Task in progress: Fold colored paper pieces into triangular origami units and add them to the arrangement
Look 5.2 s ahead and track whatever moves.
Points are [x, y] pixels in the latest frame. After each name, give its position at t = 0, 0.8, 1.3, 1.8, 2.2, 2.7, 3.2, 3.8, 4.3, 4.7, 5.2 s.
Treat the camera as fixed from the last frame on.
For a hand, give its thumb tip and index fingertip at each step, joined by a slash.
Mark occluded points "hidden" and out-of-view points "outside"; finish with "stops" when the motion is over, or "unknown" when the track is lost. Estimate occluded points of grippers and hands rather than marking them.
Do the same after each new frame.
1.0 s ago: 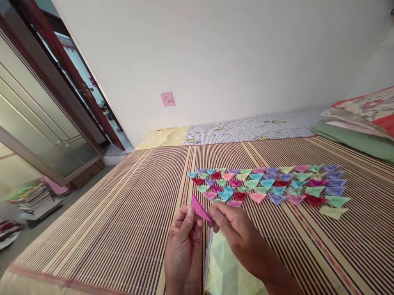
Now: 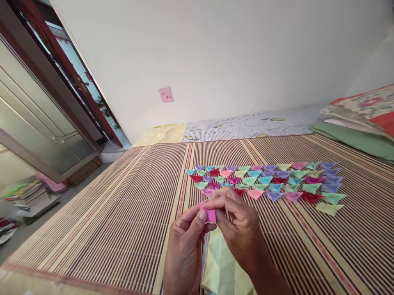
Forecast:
magenta origami paper: [210, 216] [202, 207] [212, 209] [216, 204] [214, 206] [208, 214] [201, 209] [202, 212] [201, 212] stops
left hand: [209, 209]/[211, 202] [211, 210]/[206, 214] [217, 211]/[219, 226] [219, 209]/[221, 216] [211, 210]/[216, 222] [209, 214]/[203, 208] [198, 216]/[195, 208] [197, 220]/[197, 213] [196, 215]/[198, 216] [196, 213]/[195, 212] [197, 212]/[194, 212]
right hand: [214, 206]/[201, 209] [209, 201]/[207, 207] [212, 197]/[212, 206] [217, 191]/[216, 201] [211, 197]/[217, 214] [206, 202]/[209, 210] [208, 216]/[205, 214] [207, 216]/[205, 217] [209, 212]/[207, 219] [205, 211]/[208, 220] [206, 210]/[208, 215]

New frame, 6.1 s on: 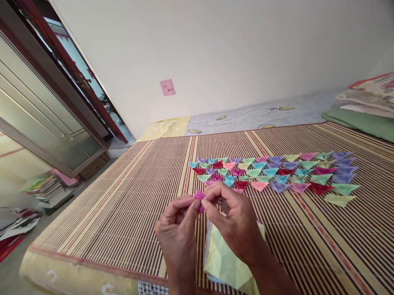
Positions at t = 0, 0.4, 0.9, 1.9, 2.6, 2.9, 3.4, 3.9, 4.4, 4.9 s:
magenta origami paper: [199, 200] [198, 199] [201, 199] [201, 202] [203, 198] [201, 204] [205, 203] [207, 201] stops
left hand: [199, 202]/[193, 200] [199, 201]/[193, 201] [201, 200]/[195, 200] [202, 201]/[199, 205] [202, 200]/[202, 205] [198, 202]/[196, 205] [195, 201]/[203, 210] [203, 202]/[206, 206] [202, 202]/[208, 211] [209, 205]/[209, 208]
right hand: [205, 200]/[206, 208] [202, 198]/[204, 203] [205, 197]/[198, 202] [202, 203]/[205, 211] [207, 202]/[211, 212] [206, 206]/[212, 216] [210, 199]/[218, 212] [213, 197]/[216, 207] [211, 204]/[213, 210] [210, 204]/[215, 208]

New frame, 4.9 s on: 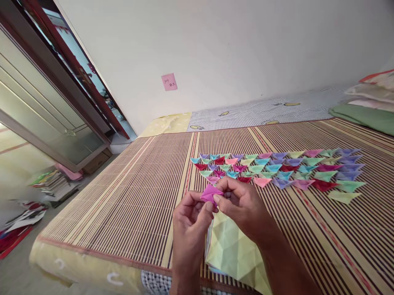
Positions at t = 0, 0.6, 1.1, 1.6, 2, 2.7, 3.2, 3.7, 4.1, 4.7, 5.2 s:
magenta origami paper: [211, 195] [208, 196] [212, 199] [206, 200] [203, 197] [198, 193] [196, 193] [201, 193] stops
left hand: [211, 199]/[211, 202] [206, 196]/[208, 206] [202, 196]/[208, 210] [203, 198]/[205, 204] [203, 199]/[202, 198] [202, 198]/[201, 191] [195, 194]/[191, 187] [204, 195]/[199, 188] [205, 195]/[198, 190] [202, 194]/[195, 191] [205, 194]/[203, 194]
right hand: [213, 198]/[217, 202] [210, 194]/[217, 206] [209, 198]/[214, 206] [210, 198]/[211, 205] [209, 195]/[208, 200] [208, 194]/[197, 199] [205, 194]/[199, 199] [208, 192]/[208, 197] [207, 192]/[208, 199] [204, 193]/[204, 200] [207, 194]/[207, 202]

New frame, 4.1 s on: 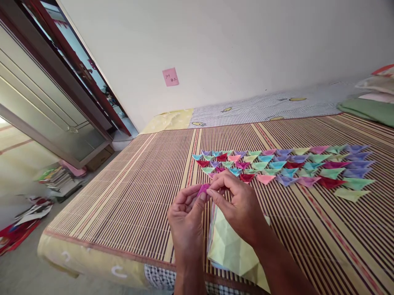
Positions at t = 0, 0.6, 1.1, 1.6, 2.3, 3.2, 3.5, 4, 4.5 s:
left hand: [207, 192]/[200, 186] [204, 191]/[197, 188] [208, 190]/[206, 191] [205, 191]/[203, 194] [206, 192]/[204, 193] [209, 191]/[208, 193] [210, 192]/[207, 192] [208, 190]/[209, 192] [213, 194]/[212, 193]
right hand: [210, 189]/[211, 195] [207, 190]/[207, 197] [210, 190]/[209, 198] [208, 191]/[211, 202] [211, 193]/[207, 193] [216, 183]/[215, 193] [219, 180]/[219, 189] [216, 186]/[215, 194] [217, 192]/[212, 196]

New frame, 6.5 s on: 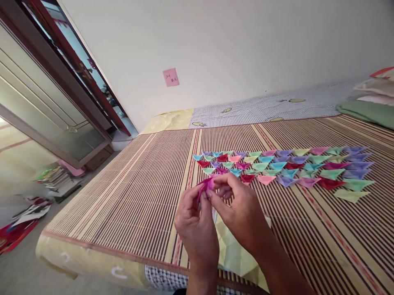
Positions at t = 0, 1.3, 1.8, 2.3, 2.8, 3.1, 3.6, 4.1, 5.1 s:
magenta origami paper: [207, 188] [221, 202] [217, 200] [213, 204] [215, 199] [211, 197] [213, 195] [218, 192] [231, 235]
left hand: [206, 191]/[208, 186] [220, 204]/[216, 189] [213, 198]/[217, 198] [215, 197]/[218, 205] [215, 196]/[219, 199] [210, 196]/[217, 198] [210, 195]/[218, 196] [216, 199]/[227, 197] [237, 227]/[239, 229]
right hand: [211, 189]/[211, 185] [218, 193]/[221, 198] [222, 192]/[221, 198] [217, 193]/[219, 201] [221, 187]/[223, 197] [221, 190]/[220, 195] [226, 190]/[219, 191] [225, 186]/[225, 194] [265, 233]/[242, 233]

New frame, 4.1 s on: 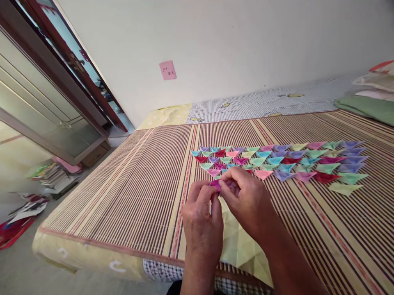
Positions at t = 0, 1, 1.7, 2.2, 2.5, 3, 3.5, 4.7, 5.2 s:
magenta origami paper: [215, 186] [228, 228] outside outside outside outside outside [269, 179] hidden
left hand: [213, 193]/[224, 191] [234, 220]/[235, 223] outside/[250, 228] [242, 278]/[274, 270] outside/[280, 275] [260, 290]/outside [273, 279]/outside unknown
right hand: [223, 181]/[222, 189] [262, 225]/[238, 226] outside outside outside outside outside [271, 183]/[270, 173] unknown

